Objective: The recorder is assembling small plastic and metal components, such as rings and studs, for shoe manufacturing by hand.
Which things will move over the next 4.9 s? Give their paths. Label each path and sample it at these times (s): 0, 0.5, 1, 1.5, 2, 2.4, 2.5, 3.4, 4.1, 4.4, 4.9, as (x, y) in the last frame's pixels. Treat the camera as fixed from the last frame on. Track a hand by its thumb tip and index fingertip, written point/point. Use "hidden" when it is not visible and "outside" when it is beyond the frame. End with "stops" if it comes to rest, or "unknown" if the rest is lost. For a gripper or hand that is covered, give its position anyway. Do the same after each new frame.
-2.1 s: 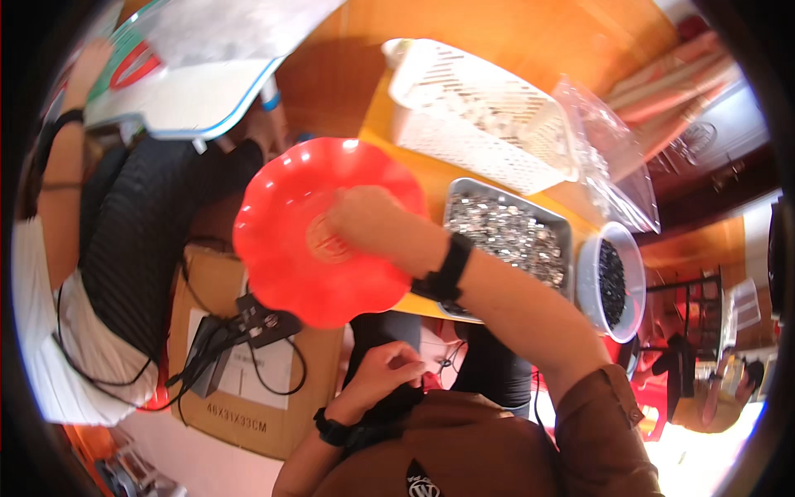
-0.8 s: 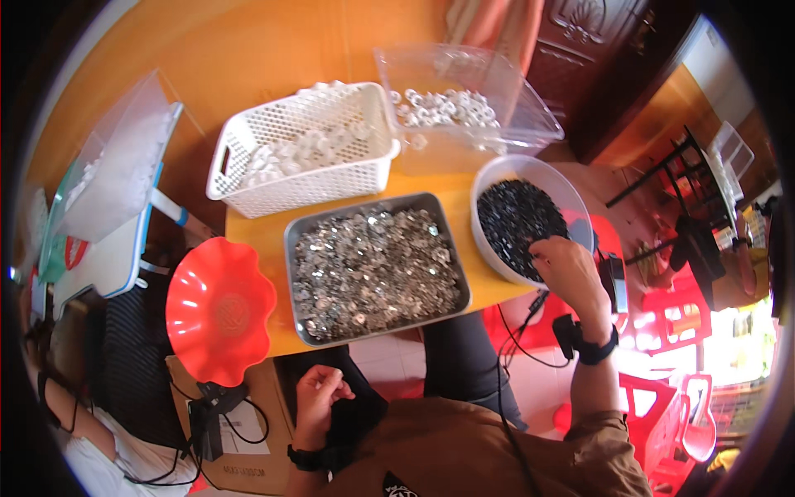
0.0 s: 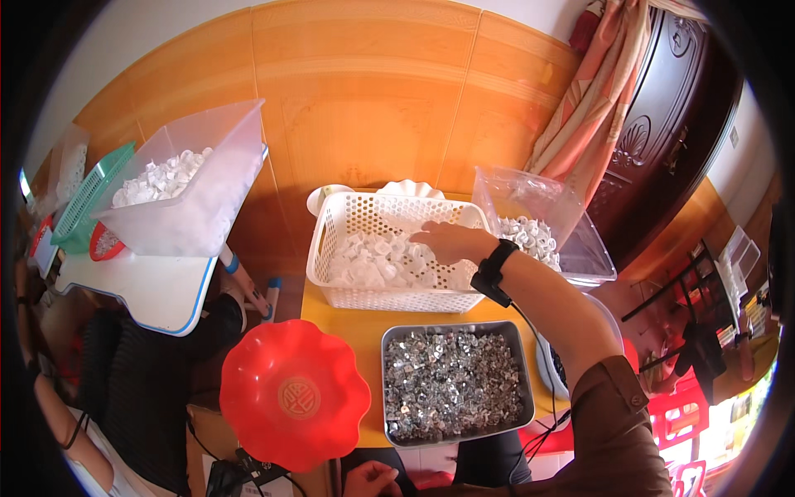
white round plastic housing: hidden hidden hidden hidden hidden (427, 266) (434, 261) (492, 489) (491, 486) (488, 483) (453, 471)
left hand: (396, 472)/(396, 472) (396, 469)/(397, 473) (398, 469)/(398, 473) (396, 468)/(396, 472) (396, 469)/(396, 472) (399, 466)/(397, 468) (400, 464)/(400, 466) (482, 495)/(478, 470) (475, 483)/(482, 471) (471, 484)/(481, 472) (440, 477)/(449, 464)
right hand: (443, 257)/(417, 245) (422, 278)/(413, 264) (407, 284)/(397, 265) (458, 251)/(443, 254) (374, 254)/(351, 249) (440, 271)/(419, 270) (446, 262)/(424, 260) outside/(497, 479) (496, 488)/(498, 475) (495, 485)/(498, 474) (513, 429)/(514, 419)

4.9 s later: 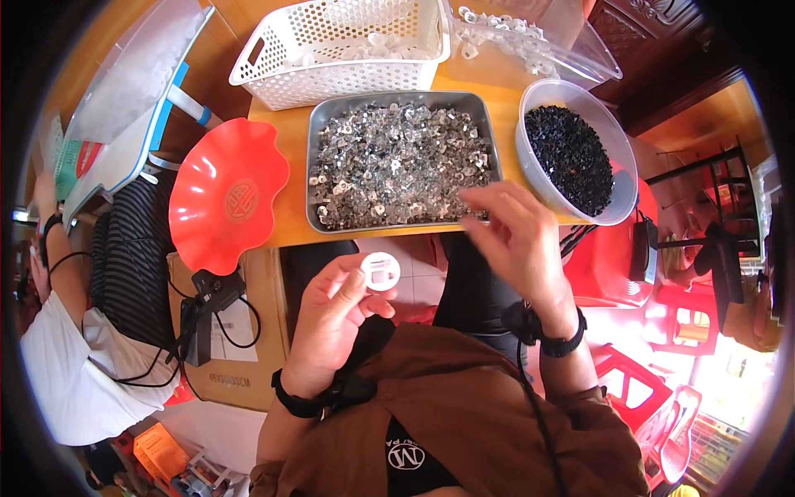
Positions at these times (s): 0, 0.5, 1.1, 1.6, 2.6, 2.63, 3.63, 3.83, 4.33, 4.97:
white round plastic housing: (380, 271) (369, 271) (383, 267) (396, 266) (411, 266) (410, 267) (420, 277) (423, 280) stops
small silver metal clip: hidden hidden (447, 186) (454, 176) (423, 264) (422, 264) (420, 284) (424, 280) (427, 286) (428, 287)
left hand: (357, 274)/(379, 262) (344, 269)/(366, 258) (361, 267)/(381, 257) (373, 263)/(389, 254) (387, 266)/(405, 245) (388, 266)/(406, 245) (420, 292)/(419, 257) (422, 290)/(418, 256) (429, 304)/(419, 268) (430, 303)/(421, 268)
right hand: (470, 223)/(470, 206) (453, 196)/(450, 194) (455, 189)/(457, 179) (459, 181)/(459, 165) (431, 264)/(437, 254) (430, 266)/(435, 256) (436, 296)/(434, 270) (443, 290)/(441, 267) (447, 292)/(443, 278) (444, 291)/(441, 274)

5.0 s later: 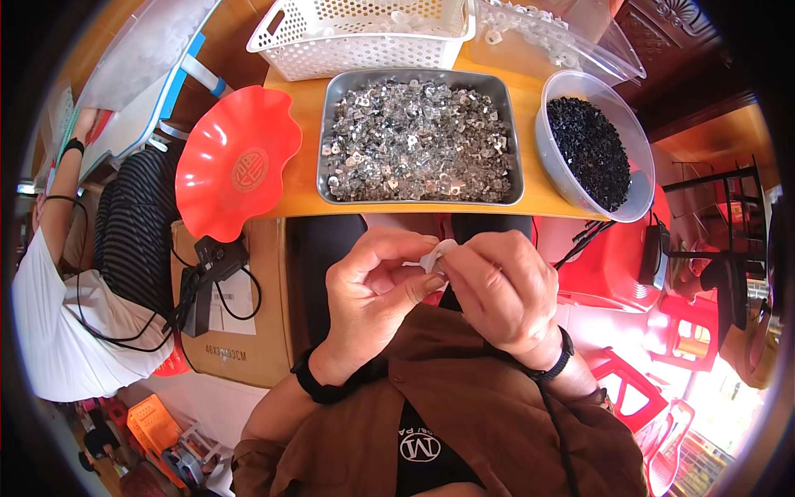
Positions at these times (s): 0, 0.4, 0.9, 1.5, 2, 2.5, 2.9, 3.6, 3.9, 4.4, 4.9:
white round plastic housing: (437, 258) (433, 255) (413, 236) (417, 246) (402, 254) (424, 249) (427, 254) (392, 260) (409, 251) (442, 268) (455, 270)
small silver metal clip: (439, 263) (428, 251) (414, 236) hidden hidden (422, 249) (424, 252) hidden hidden hidden hidden
left hand: (439, 281)/(433, 243) (433, 274)/(424, 241) (407, 250)/(402, 224) (412, 247)/(413, 224) (407, 245)/(407, 228) (384, 237)/(415, 224) (386, 237)/(421, 230) (389, 252)/(389, 242) (395, 251)/(398, 236) (429, 277)/(440, 249) (444, 277)/(453, 249)
right hand: (454, 270)/(454, 250) (452, 259)/(442, 246) (437, 268)/(427, 235) (434, 260)/(434, 228) (424, 273)/(419, 240) (436, 269)/(440, 228) (433, 271)/(444, 235) (577, 191)/(586, 175) (602, 182)/(603, 169) (600, 176)/(596, 167) (610, 166)/(608, 157)

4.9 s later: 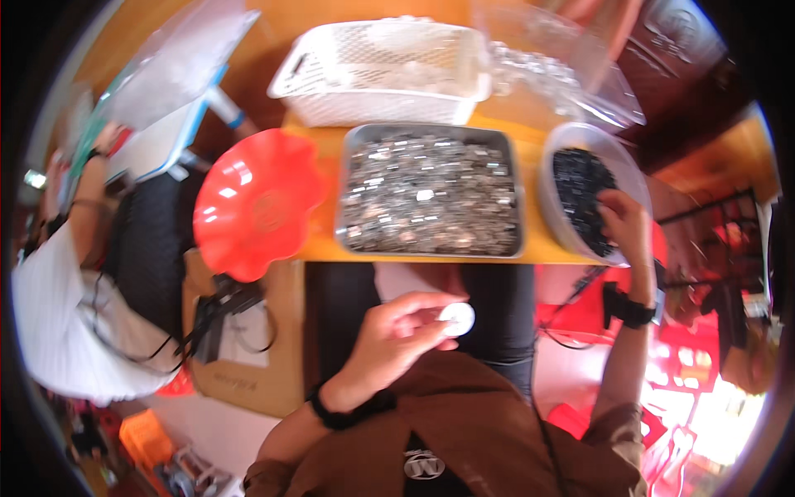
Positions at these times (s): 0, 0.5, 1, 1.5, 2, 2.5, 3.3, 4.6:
white round plastic housing: (456, 318) (449, 314) (445, 322) (439, 327) (444, 334) (439, 336) (442, 316) (439, 319)
small black plastic stud: hidden (491, 274) (455, 312) (443, 312) (446, 321) (443, 319) stops
left hand: (446, 325)/(455, 299) (440, 307)/(452, 300) (444, 313)/(452, 302) (435, 315)/(442, 306) (436, 317)/(447, 314) (433, 316)/(446, 311) (433, 319)/(433, 312) (442, 335)/(434, 303)
right hand: (600, 209)/(599, 201) (501, 275)/(499, 264) (461, 312)/(464, 303) (459, 315)/(459, 299) (453, 323)/(454, 314) (446, 327)/(446, 312) (453, 317)/(453, 306) (458, 316)/(462, 309)

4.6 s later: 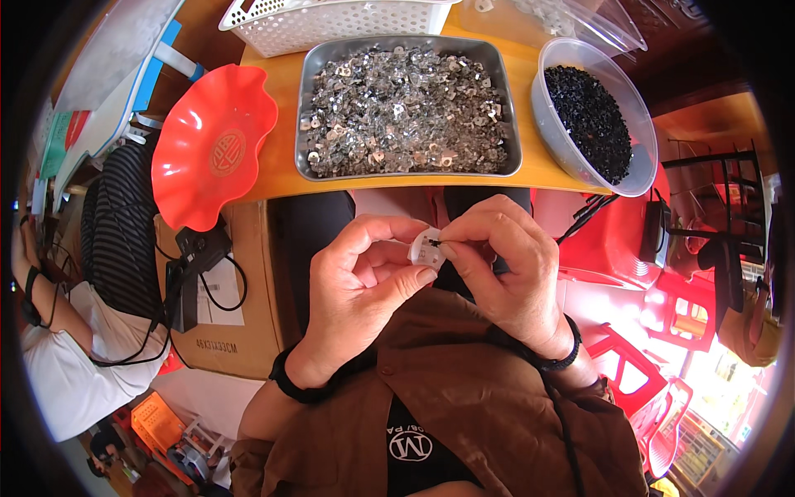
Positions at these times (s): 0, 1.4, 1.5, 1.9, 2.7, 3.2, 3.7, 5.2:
small black plastic stud: (434, 242) (430, 236) (430, 236) (422, 234) (437, 259) (432, 244) (424, 231) (433, 244)
left hand: (431, 271)/(420, 231) (429, 259)/(421, 231) (427, 256)/(420, 231) (415, 238)/(409, 223) (424, 264)/(427, 250) (425, 254)/(426, 235) (422, 246)/(419, 224) (427, 261)/(429, 233)
right hand: (451, 246)/(456, 237) (442, 238)/(451, 228) (440, 239)/(451, 227) (437, 246)/(440, 220) (448, 257)/(454, 247) (439, 252)/(442, 239) (448, 231)/(445, 225) (451, 254)/(451, 246)

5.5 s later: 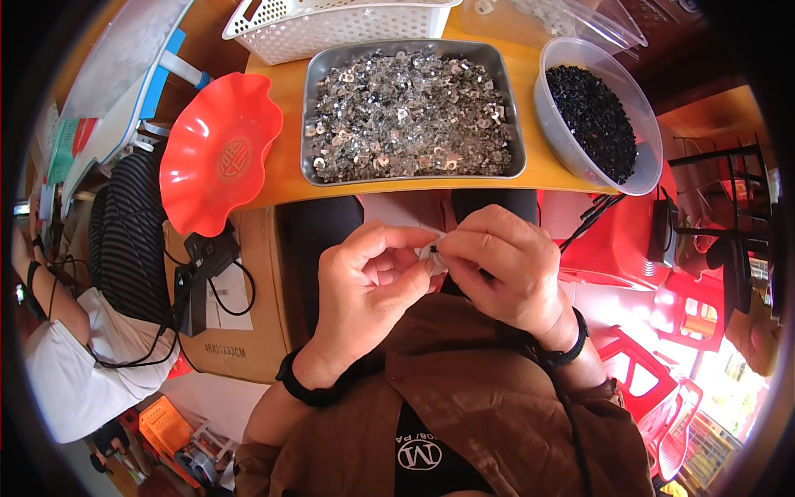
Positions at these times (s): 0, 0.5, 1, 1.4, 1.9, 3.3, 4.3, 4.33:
small black plastic stud: (434, 248) (435, 251) (433, 258) (433, 270) (434, 239) (440, 243) (427, 254) (425, 253)
left hand: (430, 264)/(431, 241) (431, 260)/(428, 245) (424, 262)/(426, 246) (425, 274)/(425, 262) (426, 249)/(428, 233) (434, 258)/(433, 238) (417, 256)/(413, 244) (417, 256)/(412, 244)
right hand: (453, 257)/(450, 244) (450, 252)/(453, 230) (447, 259)/(449, 245) (452, 272)/(456, 256) (439, 239)/(450, 230) (448, 248)/(459, 233) (439, 251)/(450, 242) (436, 250)/(447, 242)

